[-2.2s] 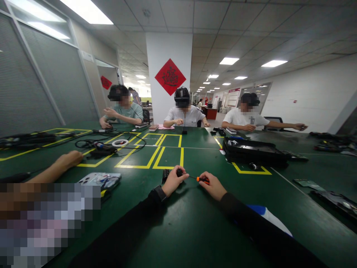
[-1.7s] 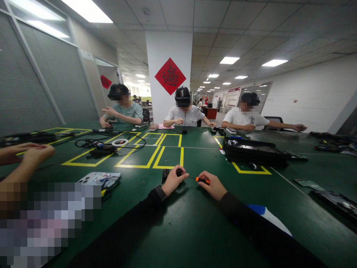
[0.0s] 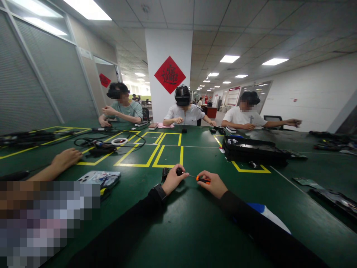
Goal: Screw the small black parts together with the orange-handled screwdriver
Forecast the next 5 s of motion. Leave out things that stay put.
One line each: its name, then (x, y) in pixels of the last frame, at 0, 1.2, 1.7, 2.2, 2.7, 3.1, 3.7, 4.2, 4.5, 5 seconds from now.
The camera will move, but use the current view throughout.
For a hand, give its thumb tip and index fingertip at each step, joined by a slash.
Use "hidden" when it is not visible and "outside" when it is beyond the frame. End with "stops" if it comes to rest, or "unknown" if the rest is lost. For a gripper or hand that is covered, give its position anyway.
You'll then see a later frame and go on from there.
left hand: (188, 174)/(185, 172) (181, 165)/(185, 171) (181, 164)/(185, 170) (184, 166)/(185, 171) (186, 170)/(184, 171) (184, 168)/(183, 170) stops

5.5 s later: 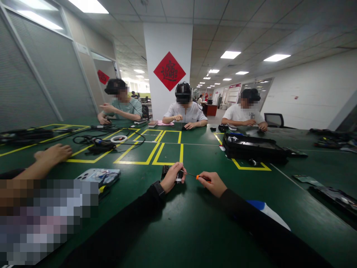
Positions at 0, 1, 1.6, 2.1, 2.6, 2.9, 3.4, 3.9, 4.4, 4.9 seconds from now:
left hand: (182, 163)/(184, 170) (183, 164)/(184, 167) (185, 169)/(184, 169) stops

